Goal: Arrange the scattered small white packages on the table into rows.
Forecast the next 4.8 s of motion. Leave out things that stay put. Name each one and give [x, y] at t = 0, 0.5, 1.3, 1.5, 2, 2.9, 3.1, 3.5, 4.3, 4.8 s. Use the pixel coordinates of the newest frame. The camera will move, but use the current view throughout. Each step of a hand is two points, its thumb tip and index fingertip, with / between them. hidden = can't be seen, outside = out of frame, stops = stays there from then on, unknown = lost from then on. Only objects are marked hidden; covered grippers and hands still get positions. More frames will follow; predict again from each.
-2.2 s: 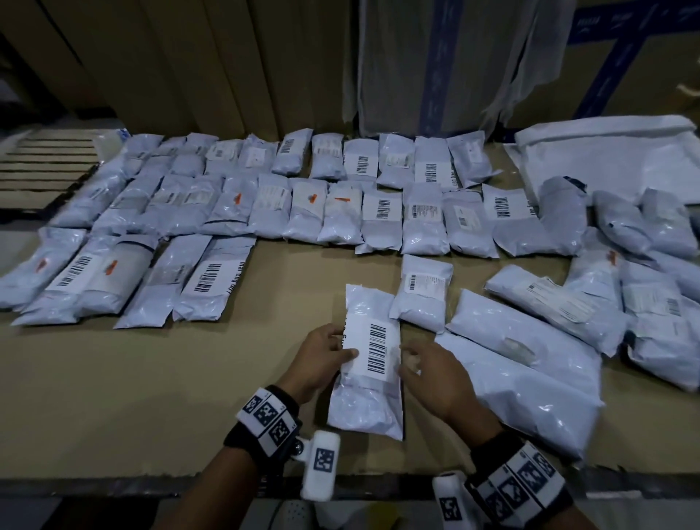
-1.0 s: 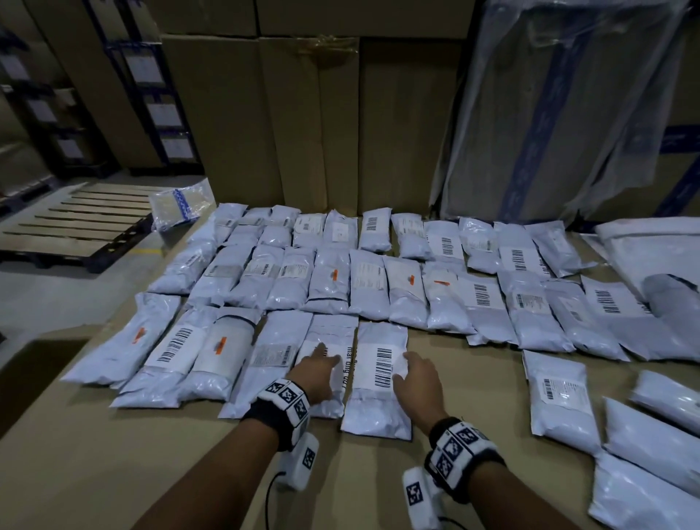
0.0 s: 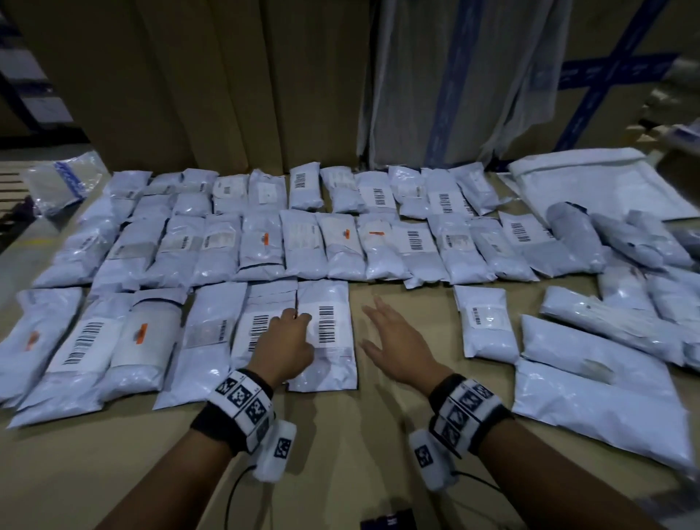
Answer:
short white package with label: [486, 322] [486, 322] [468, 337] [440, 341] [385, 323] stops
long white package with black stripe: [596, 358] [596, 358] [596, 358] [596, 358] [596, 358] [596, 358] [596, 358] [565, 353] [543, 311] [456, 327]
left hand: [313, 344]/[315, 318] [466, 333]/[459, 320] [469, 345]/[455, 331] [436, 344]/[425, 333] [320, 338]/[330, 316] [420, 324]/[412, 295] [501, 361]/[493, 332] [562, 340]/[537, 326] [544, 301]/[548, 300] [431, 312]/[418, 300]
right hand: [364, 342]/[368, 307] [516, 352]/[519, 330] [491, 347]/[488, 313] [456, 344]/[459, 308] [397, 324]/[391, 302] [460, 338]/[462, 318] [537, 358]/[537, 343] [612, 369]/[608, 360] [570, 308]/[555, 299] [482, 325]/[473, 298]

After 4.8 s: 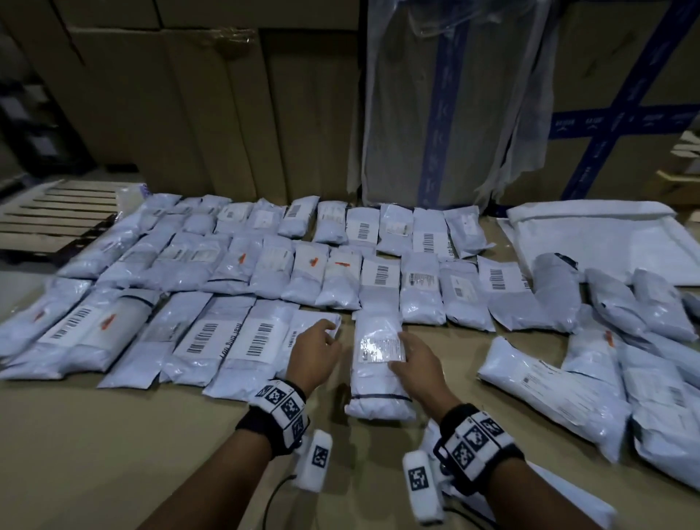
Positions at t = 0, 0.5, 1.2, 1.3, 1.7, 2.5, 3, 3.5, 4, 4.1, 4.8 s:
long white package with black stripe: [378, 363] [352, 364] stops
long white package with orange mark: [530, 481] [530, 481] [530, 481] [530, 481] [500, 461] [471, 444] [461, 434] [409, 378] [399, 374] [401, 375] [409, 368]
white package with long text label: [555, 393] [555, 393] [555, 393] [555, 393] [555, 393] [555, 393] [555, 393] [555, 393] [555, 393] [555, 393] [538, 385]
left hand: [340, 341]/[336, 328] [314, 361]/[314, 336] [405, 378]/[404, 357] [430, 403]/[426, 383] [450, 420]/[441, 396] [439, 420]/[435, 409] [384, 392]/[385, 367] [361, 381]/[363, 364] [358, 380]/[365, 365] [366, 372]/[373, 361] [524, 397]/[519, 388]
right hand: [394, 363]/[395, 335] [357, 366]/[353, 341] [428, 389]/[437, 353] [464, 419]/[471, 385] [499, 472]/[481, 426] [484, 431]/[469, 414] [447, 448]/[442, 402] [394, 387]/[401, 361] [409, 381]/[406, 369] [411, 382]/[409, 364] [576, 393]/[571, 366]

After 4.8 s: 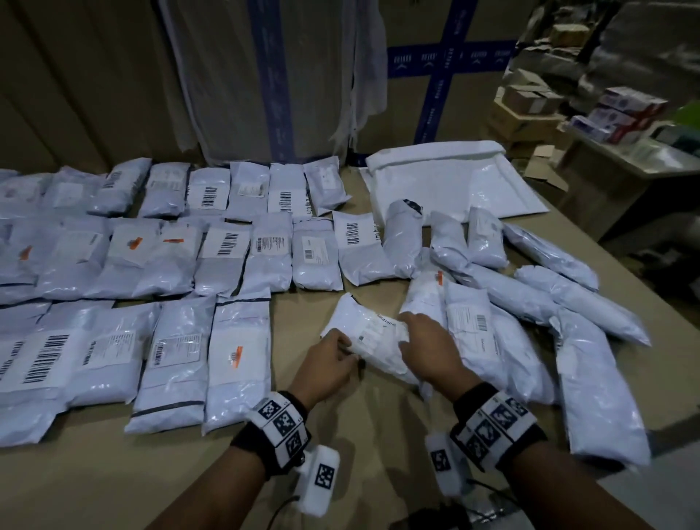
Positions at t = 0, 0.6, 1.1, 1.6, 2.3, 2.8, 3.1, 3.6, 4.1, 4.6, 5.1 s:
white package with long text label: [373, 338] [315, 337] [288, 342] [286, 332] stops
white package with barcode label: [474, 331] [474, 331] [474, 331] [474, 331] [472, 342] [378, 337] [339, 333] [335, 334] [342, 320] stops
white package with orange mark: [427, 295] [427, 295] [427, 295] [427, 295] [427, 295] [427, 295] [427, 295] [427, 295] [427, 295] [427, 312] [372, 348]
left hand: [355, 355]/[351, 347] [295, 345]/[290, 329] [258, 360]/[256, 331] [334, 337]/[335, 326] [453, 340]/[450, 324] [358, 342]/[355, 322] [301, 360]/[296, 313] [301, 360]/[291, 315] [389, 325]/[384, 300] [432, 327]/[431, 316] [393, 349]/[384, 314]
right hand: [400, 340]/[399, 314] [325, 342]/[329, 311] [301, 351]/[301, 329] [398, 333]/[414, 314] [483, 339]/[493, 321] [379, 343]/[388, 303] [340, 334]/[343, 304] [328, 336]/[344, 309] [423, 326]/[434, 306] [453, 329]/[456, 322] [416, 343]/[407, 331]

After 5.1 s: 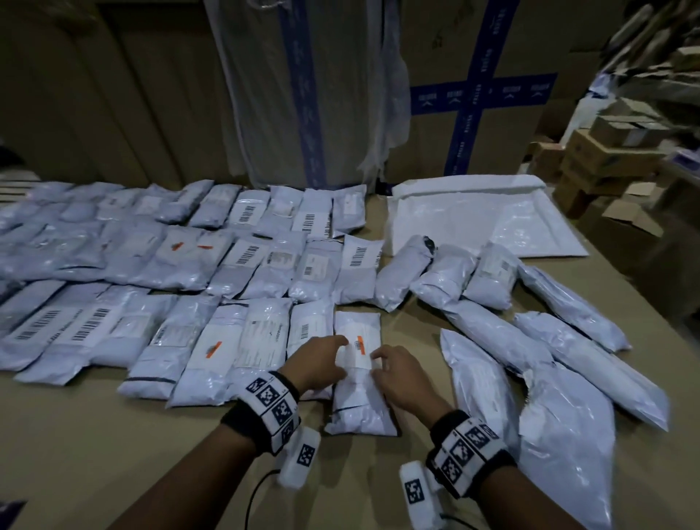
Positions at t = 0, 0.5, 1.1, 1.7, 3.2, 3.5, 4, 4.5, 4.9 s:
white package with orange mark: [359, 372] [361, 357] stops
plump white package with orange mark and black end: [404, 272] [404, 272] [410, 262] [393, 254] outside outside outside outside outside
left hand: [345, 370]/[349, 335] [367, 316]/[365, 308] [417, 281]/[400, 264] [374, 252]/[384, 255] outside outside outside outside outside
right hand: [374, 370]/[371, 356] [406, 281]/[404, 280] [435, 277]/[431, 280] [404, 250]/[417, 234] outside outside outside outside outside

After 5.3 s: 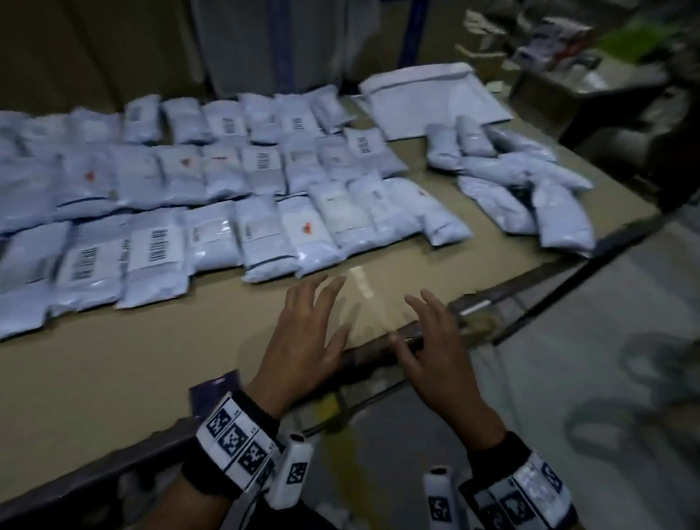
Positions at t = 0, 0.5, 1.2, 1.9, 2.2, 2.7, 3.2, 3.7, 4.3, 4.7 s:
plain crumpled white package: hidden [528, 182] [514, 200] [506, 175] [389, 211] [83, 311] outside outside outside outside
white package labelled mail bag 001: [562, 216] [562, 216] [556, 207] [520, 191] [413, 215] [183, 300] outside outside outside outside
left hand: [356, 322]/[350, 278] [492, 226]/[497, 195] [523, 209]/[499, 201] [484, 200]/[477, 170] [364, 240]/[352, 204] [83, 356]/[55, 325] outside outside outside outside
right hand: [401, 336]/[411, 301] [528, 247]/[548, 227] [551, 223]/[567, 212] [531, 201]/[541, 166] [425, 222]/[412, 196] [190, 291]/[181, 258] outside outside outside outside

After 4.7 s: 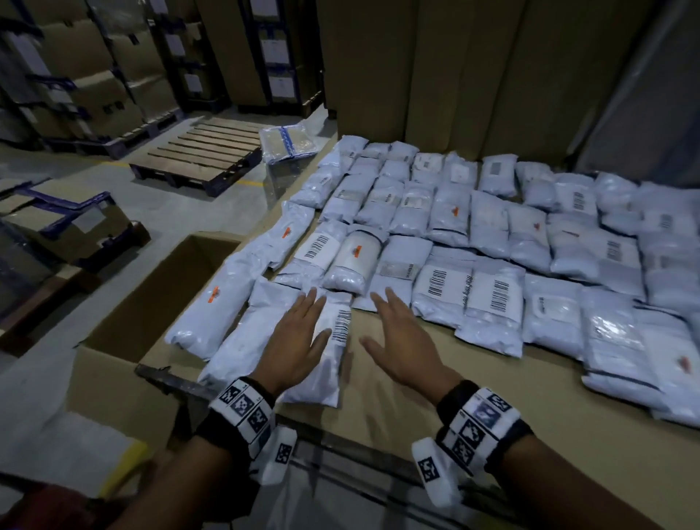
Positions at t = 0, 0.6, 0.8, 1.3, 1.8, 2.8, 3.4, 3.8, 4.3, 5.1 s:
wide white package with text label: outside outside outside outside outside outside outside outside [618, 399] [368, 363]
slim white package with label and black seal: outside outside outside outside outside outside outside outside outside [429, 376]
left hand: [335, 327]/[324, 297] outside outside outside outside outside outside outside [666, 397]/[653, 368] [354, 362]/[363, 328]
right hand: [360, 334]/[373, 290] outside outside outside outside outside outside outside outside [437, 393]/[446, 346]

